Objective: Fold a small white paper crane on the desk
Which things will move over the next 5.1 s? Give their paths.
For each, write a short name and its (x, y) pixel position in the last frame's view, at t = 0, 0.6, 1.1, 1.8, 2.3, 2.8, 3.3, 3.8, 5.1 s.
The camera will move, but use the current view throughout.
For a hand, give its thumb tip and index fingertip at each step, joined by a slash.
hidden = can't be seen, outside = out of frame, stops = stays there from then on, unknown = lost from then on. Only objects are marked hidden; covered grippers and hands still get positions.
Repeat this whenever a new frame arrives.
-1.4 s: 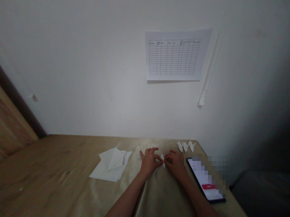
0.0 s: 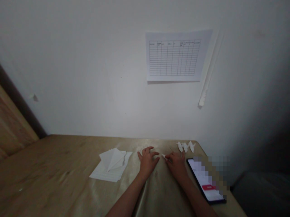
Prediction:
small white paper crane: (164, 157) (164, 161) stops
left hand: (158, 158)/(159, 155) (162, 161)/(162, 160) (162, 163)/(162, 159) (163, 163)/(163, 158) (162, 163)/(162, 160) (162, 163)/(163, 161) stops

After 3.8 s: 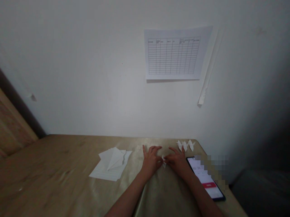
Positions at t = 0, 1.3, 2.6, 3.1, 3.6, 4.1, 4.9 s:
left hand: (163, 163)/(164, 163) (162, 164)/(163, 161) (162, 162)/(162, 161) (162, 163)/(163, 158) (162, 159)/(163, 157) (163, 157)/(163, 155) (164, 160)/(164, 157)
right hand: (167, 161)/(164, 162) (168, 161)/(163, 162) (166, 162)/(164, 162) (167, 160)/(165, 157) stops

